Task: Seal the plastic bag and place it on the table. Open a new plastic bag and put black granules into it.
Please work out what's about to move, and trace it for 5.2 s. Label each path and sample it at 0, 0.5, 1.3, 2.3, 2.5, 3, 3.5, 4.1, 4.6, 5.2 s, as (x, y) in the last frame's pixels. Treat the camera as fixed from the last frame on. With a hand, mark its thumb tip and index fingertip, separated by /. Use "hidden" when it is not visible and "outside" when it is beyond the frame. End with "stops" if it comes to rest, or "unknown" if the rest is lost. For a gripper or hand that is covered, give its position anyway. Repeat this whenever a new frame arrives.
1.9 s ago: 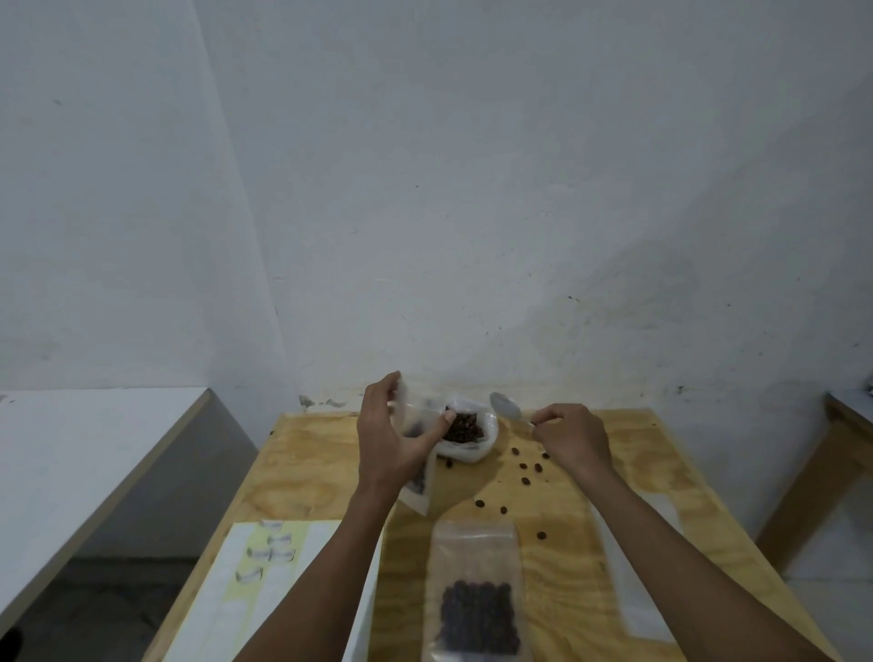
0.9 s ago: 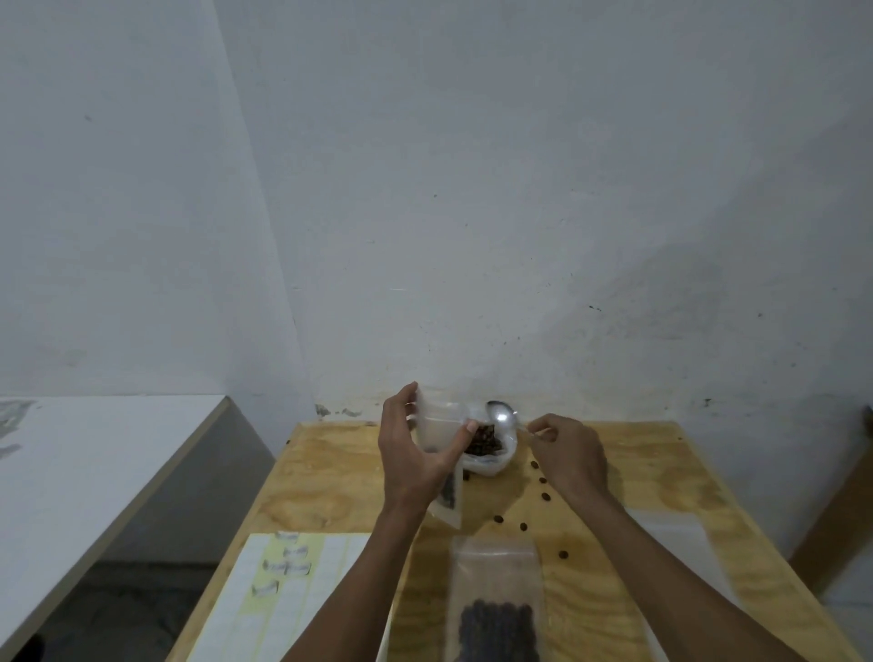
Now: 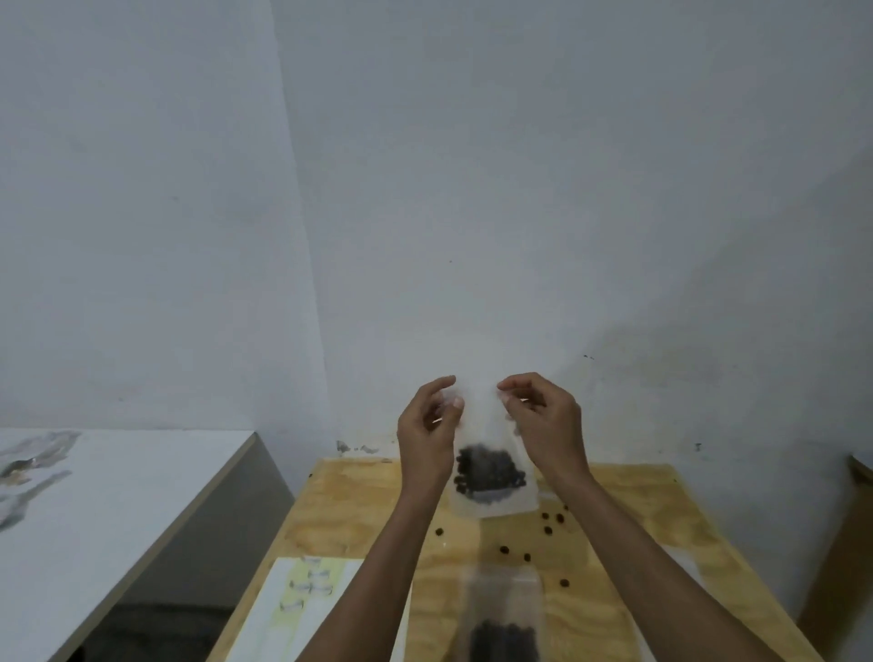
clear zip plastic bag: (486, 453) (492, 442) (493, 471) (499, 589) (506, 637) stops
clear zip plastic bag: (675, 580) (675, 580) (675, 580) (675, 580) (675, 580) (675, 580) (691, 621) (679, 575) (530, 495) (482, 470)
left hand: (456, 398)/(455, 381) (472, 386)/(474, 375) (467, 415)/(475, 399) (480, 561)/(477, 526) (487, 602)/(478, 569) (536, 539)/(523, 525) (648, 577)/(629, 553) (635, 526)/(632, 515) (495, 455)/(519, 438) (480, 434)/(467, 439)
right hand: (507, 395)/(501, 389) (504, 383)/(504, 372) (510, 416)/(501, 399) (502, 556)/(506, 523) (504, 594)/(510, 562) (574, 534)/(588, 526) (688, 583)/(703, 571) (701, 546)/(690, 516) (559, 421)/(545, 414) (491, 457)/(490, 431)

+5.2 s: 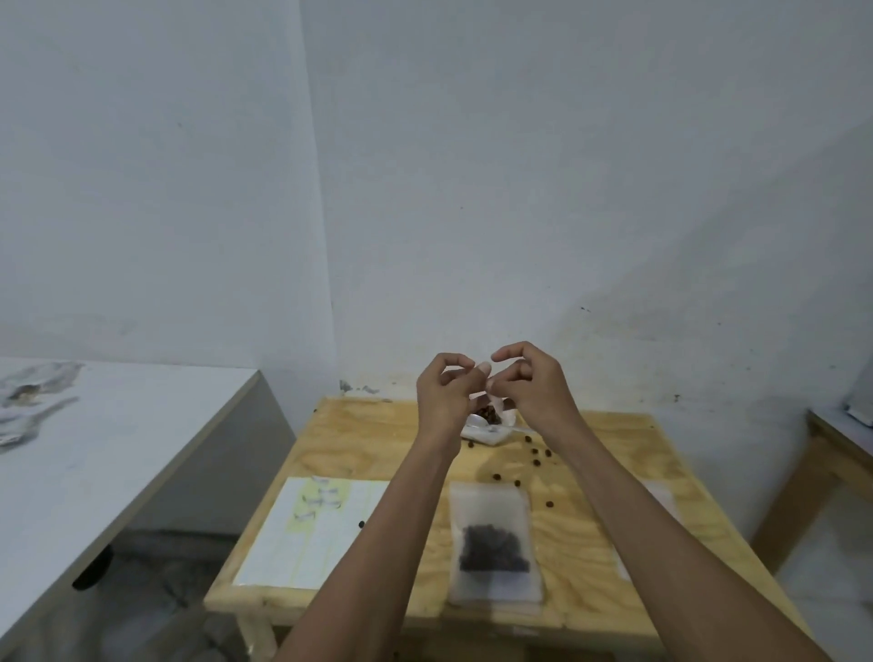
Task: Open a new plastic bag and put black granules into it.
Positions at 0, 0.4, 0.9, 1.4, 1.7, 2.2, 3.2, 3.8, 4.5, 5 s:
clear zip plastic bag: (488, 396) (485, 404) (490, 406) (502, 410) (488, 380) (487, 405) (468, 395) stops
metal spoon: (517, 428) (517, 428) (517, 428) (517, 428) (517, 428) (517, 428) (500, 418) (504, 405) (500, 412) (496, 406)
left hand: (486, 367)/(473, 371) (468, 385)/(479, 375) (473, 389)/(477, 378) (477, 399)/(488, 384) (513, 408)/(489, 354) (511, 426)/(472, 359) (488, 435)/(455, 390) (493, 438)/(460, 395) (491, 441)/(460, 395) (488, 428)/(453, 389)
right hand: (495, 388)/(495, 365) (487, 387)/(489, 379) (487, 387)/(479, 378) (508, 389)/(493, 377) (500, 370)/(487, 358) (510, 388)/(493, 379) (521, 417)/(504, 417) (529, 414)/(513, 412) (505, 407)/(514, 424) (506, 399)/(503, 404)

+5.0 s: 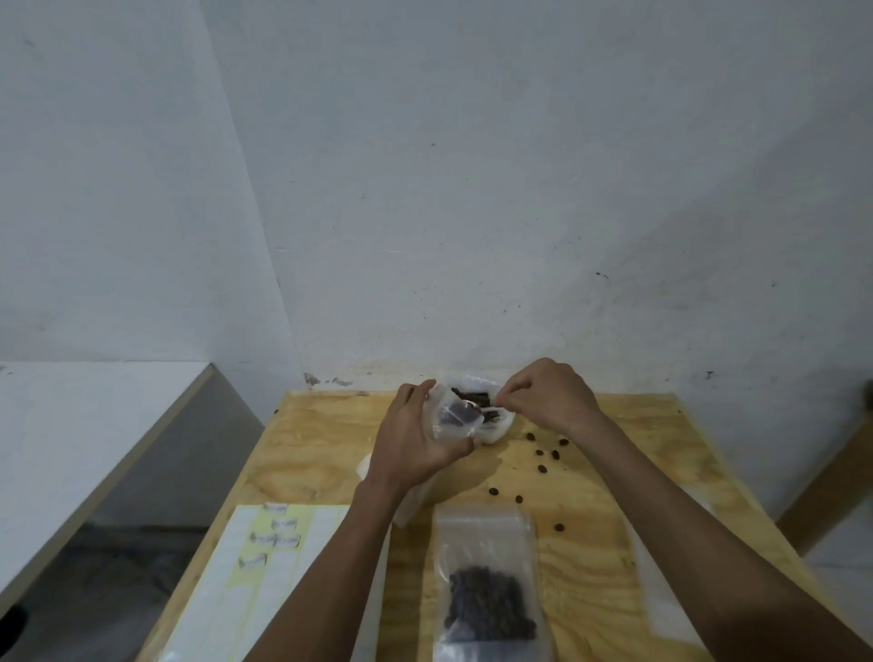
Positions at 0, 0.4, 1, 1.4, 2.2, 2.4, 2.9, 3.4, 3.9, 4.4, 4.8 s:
metal spoon: (488, 408) (511, 398) (495, 411) (501, 413) (509, 389) (518, 396) (497, 415) (500, 411) (502, 387) (491, 394) (535, 388)
left hand: (479, 438)/(435, 384) (480, 448)/(437, 384) (494, 442)/(454, 384) (486, 448)/(450, 388) (484, 426)/(438, 365) (483, 431)/(439, 368) (495, 427)/(454, 379) (492, 439)/(455, 384) (486, 431)/(441, 378) (491, 419)/(435, 364) (479, 406)/(417, 355)
right hand: (502, 398)/(498, 403) (535, 398)/(520, 397) (503, 419)/(501, 424) (510, 406)/(527, 420) (532, 392)/(518, 389) (541, 398)/(528, 394) (502, 421)/(501, 422) (513, 411)/(506, 428) (525, 403)/(547, 392) (517, 383)/(497, 382) (551, 392)/(540, 386)

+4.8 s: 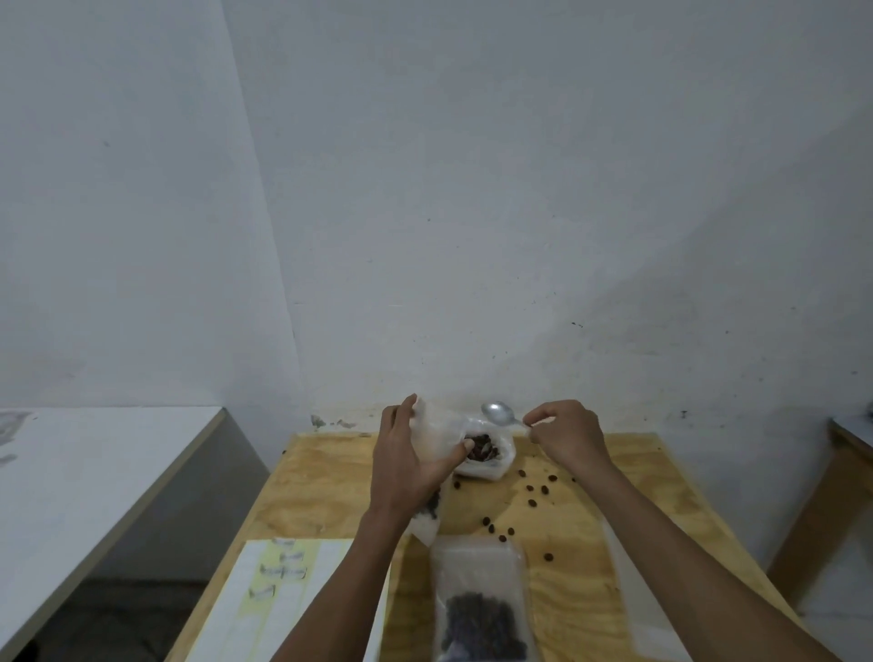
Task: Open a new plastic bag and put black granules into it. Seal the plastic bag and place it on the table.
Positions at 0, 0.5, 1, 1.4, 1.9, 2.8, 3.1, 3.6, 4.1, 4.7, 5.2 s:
clear zip plastic bag: (431, 464) (424, 454) (444, 439) (463, 434) (476, 449) (467, 439) (466, 455) (463, 467) (490, 567) (486, 615) (489, 621)
metal spoon: (518, 422) (484, 439) (515, 463) stops
left hand: (471, 440)/(416, 395) (460, 421)/(401, 389) (441, 384)/(411, 373) (424, 380)/(422, 356) (450, 366)/(446, 355) (440, 369)/(442, 354) (456, 378)/(452, 371) (432, 400)/(446, 385) (448, 515)/(454, 482) (452, 561)/(450, 539) (544, 512)/(541, 499)
right hand: (537, 428)/(526, 423) (496, 440)/(489, 442) (448, 393)/(460, 375) (475, 369)/(471, 361) (483, 360)/(481, 354) (490, 365)/(484, 344) (475, 378)/(472, 363) (487, 404)/(474, 383) (496, 505)/(492, 487) (483, 575)/(500, 551) (575, 512)/(578, 521)

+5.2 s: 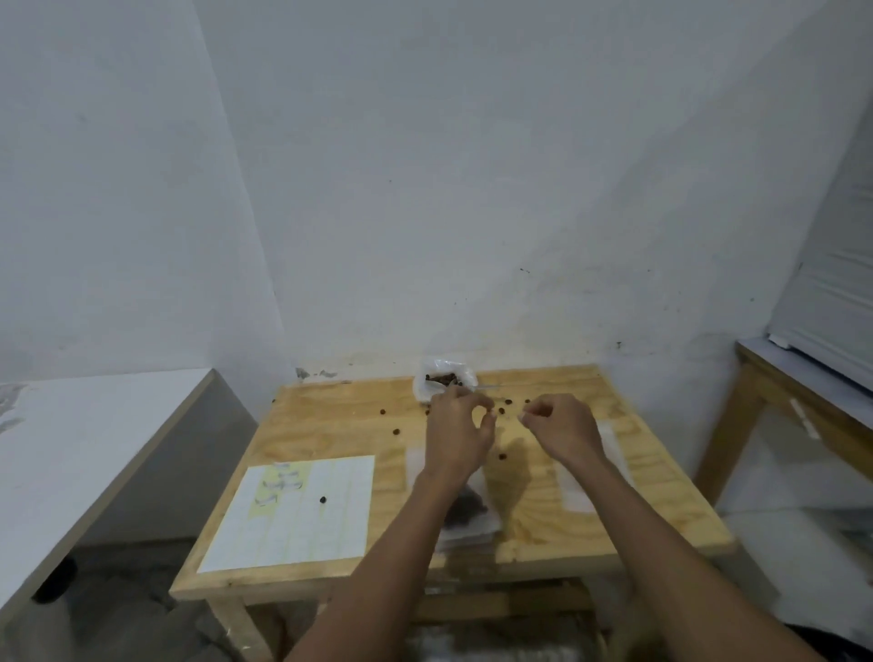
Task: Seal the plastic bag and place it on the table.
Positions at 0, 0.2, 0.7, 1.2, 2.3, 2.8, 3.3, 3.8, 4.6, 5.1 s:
clear zip plastic bag: (592, 471) (592, 471) (602, 467) (589, 427) (428, 356) (435, 371) (430, 385) (422, 391) (407, 368) (402, 372)
left hand: (493, 413)/(491, 406) (563, 431)/(552, 424) (568, 439)/(554, 428) (547, 417)/(551, 402) (441, 336)/(426, 341) (418, 349)/(417, 339) (420, 357)/(426, 340) (415, 369)/(424, 343) (457, 383)/(413, 320) (440, 379)/(412, 337)
right hand: (518, 413)/(520, 419) (593, 429)/(593, 432) (614, 440)/(613, 435) (605, 409)/(599, 403) (443, 353)/(451, 335) (435, 351)/(451, 343) (439, 348)/(427, 339) (455, 358)/(436, 346) (447, 354)/(431, 337) (455, 348)/(448, 344)

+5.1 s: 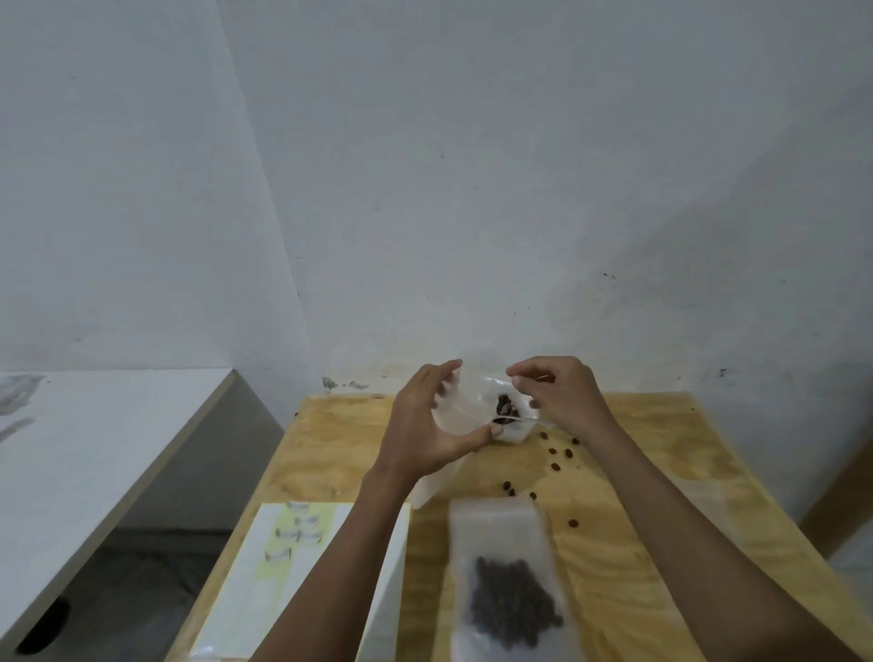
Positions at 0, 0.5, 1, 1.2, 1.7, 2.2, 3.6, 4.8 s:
clear zip plastic bag: (454, 427) (453, 445) (453, 449) (460, 452) (455, 450) (457, 436) (467, 445) (455, 429)
metal spoon: (517, 419) (508, 416) (519, 398) (517, 415) (510, 421) (516, 399) (506, 426) (514, 391)
left hand: (501, 427)/(463, 363) (497, 427)/(466, 376) (494, 421)/(466, 384) (499, 404)/(472, 378) (493, 404)/(462, 374) (506, 440)/(459, 382) (497, 401)/(465, 365) (498, 428)/(461, 374)
right hand: (517, 378)/(509, 372) (531, 418)/(528, 417) (552, 407)/(536, 399) (534, 418)/(520, 411) (528, 414)/(520, 426) (532, 392)/(520, 398) (518, 422)/(501, 422) (531, 390)/(530, 398)

